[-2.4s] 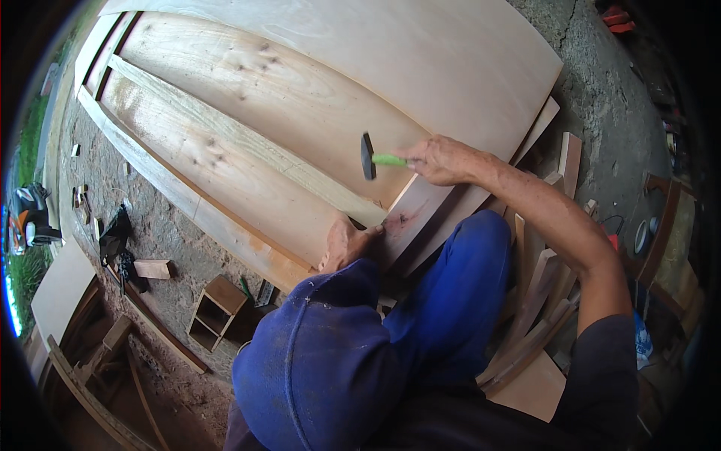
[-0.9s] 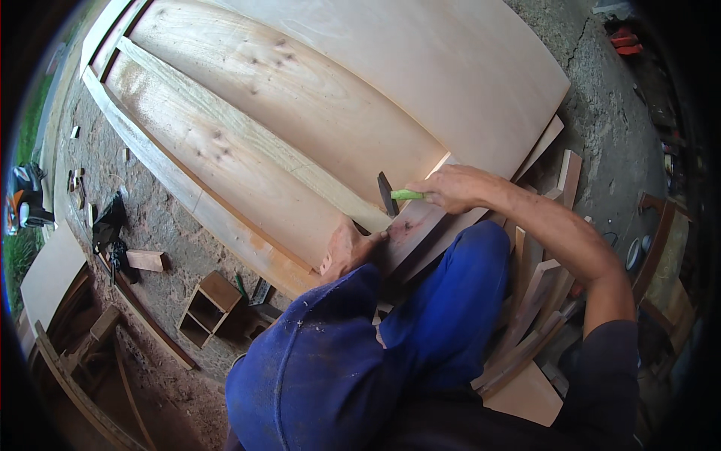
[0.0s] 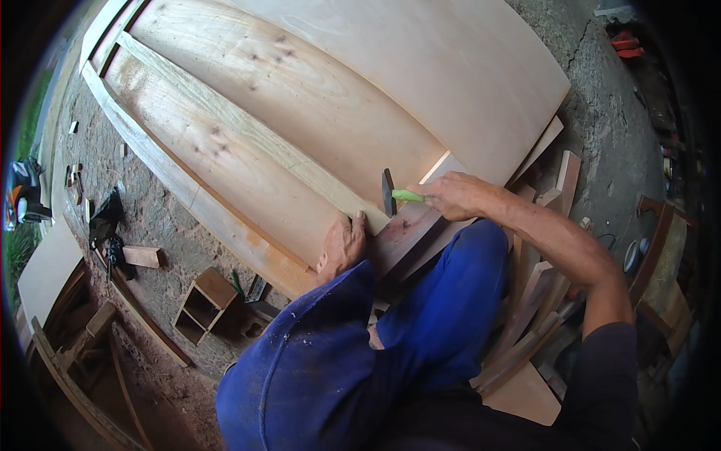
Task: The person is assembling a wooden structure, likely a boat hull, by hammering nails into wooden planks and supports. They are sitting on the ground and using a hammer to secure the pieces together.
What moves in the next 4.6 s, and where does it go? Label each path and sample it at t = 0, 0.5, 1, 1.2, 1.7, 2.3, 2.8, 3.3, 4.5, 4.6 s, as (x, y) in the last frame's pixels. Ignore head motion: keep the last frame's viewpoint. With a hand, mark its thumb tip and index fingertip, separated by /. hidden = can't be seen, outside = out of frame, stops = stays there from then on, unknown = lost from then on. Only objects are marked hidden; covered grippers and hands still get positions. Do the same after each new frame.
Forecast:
hammer with green handle: (407, 196) (404, 139) (350, 160) (352, 137) (375, 156) (364, 146) (380, 166) (367, 171) (354, 194) (355, 195)
left hand: (357, 215)/(348, 222) (359, 213)/(349, 223) (336, 161)/(374, 173) (328, 152)/(384, 162) (347, 190)/(350, 171) (353, 142)/(347, 129) (361, 181)/(344, 172) (354, 189)/(345, 182) (361, 223)/(369, 217) (365, 221)/(373, 215)
right hand: (430, 178)/(413, 161) (424, 173)/(407, 154) (365, 206)/(358, 193) (359, 199)/(356, 197) (369, 187)/(367, 194) (366, 151)/(358, 157) (373, 184)/(378, 190) (367, 186)/(371, 194) (377, 221)/(373, 210) (380, 222)/(375, 210)

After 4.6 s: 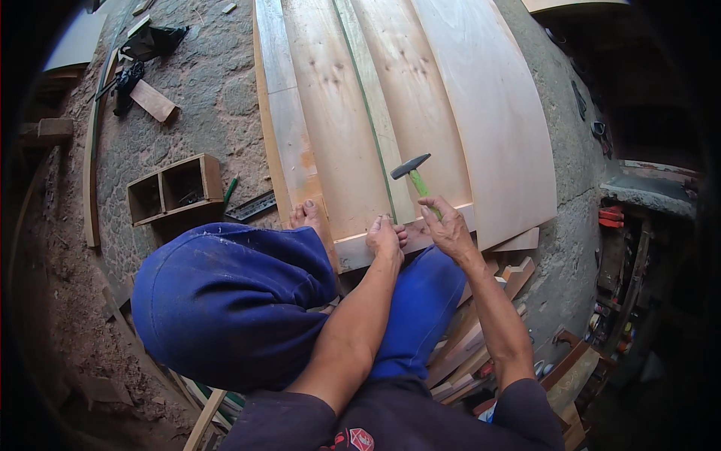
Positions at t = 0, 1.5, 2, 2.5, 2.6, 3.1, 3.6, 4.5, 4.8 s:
hammer with green handle: (419, 184) (372, 208) (361, 193) (378, 191) (381, 191) (374, 181) (387, 192) (370, 156) (372, 146)
left hand: (385, 214)/(390, 214) (392, 217)/(399, 218) (393, 217)/(401, 219) (405, 222)/(401, 222) (406, 221)/(400, 220) (404, 221)/(399, 220) (394, 217)/(402, 224) (398, 226)/(395, 230) (418, 240)/(418, 255)
right hand: (425, 211)/(422, 203) (399, 206)/(377, 206) (397, 198)/(379, 192) (413, 193)/(390, 185) (418, 194)/(393, 186) (412, 188)/(385, 176) (423, 196)/(395, 186) (406, 181)/(380, 164) (400, 167)/(379, 142)

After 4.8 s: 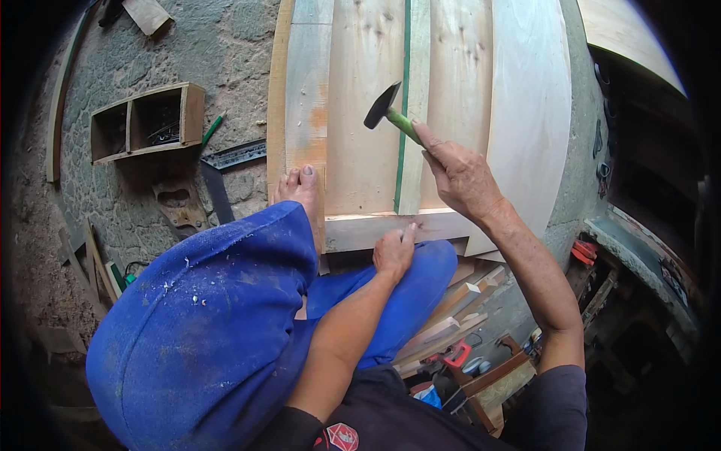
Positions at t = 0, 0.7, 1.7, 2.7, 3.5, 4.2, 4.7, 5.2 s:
hammer with green handle: (404, 125) (394, 146) (403, 194) (400, 173) (403, 192) (396, 196) (404, 204) (401, 186)
left hand: (410, 229)/(404, 243) (405, 214)/(409, 241) (412, 224)/(407, 249) stops
right hand: (429, 160)/(415, 125) (435, 177)/(410, 152) (432, 208)/(410, 187) (434, 196)/(411, 171) (433, 207)/(413, 179) (428, 209)/(404, 179) (431, 220)/(406, 195) (433, 221)/(411, 192)

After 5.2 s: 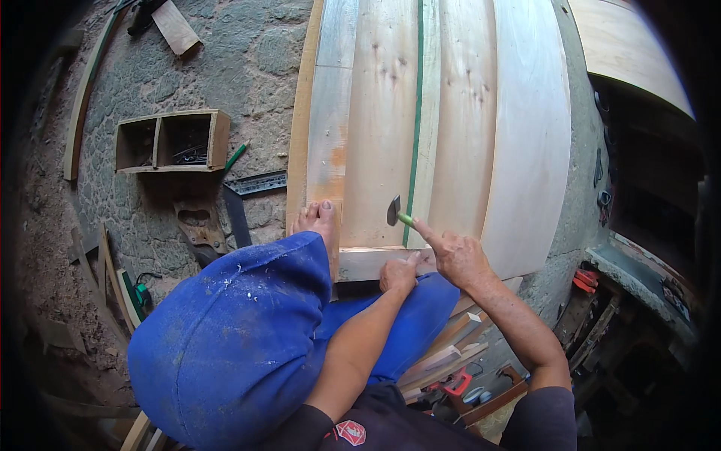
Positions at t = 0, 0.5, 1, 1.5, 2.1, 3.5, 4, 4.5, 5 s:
hammer with green handle: (410, 222) (458, 217) (418, 195) (417, 190) (413, 209) (481, 86) outside outside outside
left hand: (419, 253)/(413, 276) (401, 225)/(400, 243) (363, 200)/(348, 173) unknown
right hand: (438, 255)/(419, 228) (438, 224)/(444, 219) (406, 204)/(418, 200) (404, 200)/(414, 198) (401, 218)/(412, 218) (478, 84)/(473, 96) outside outside outside

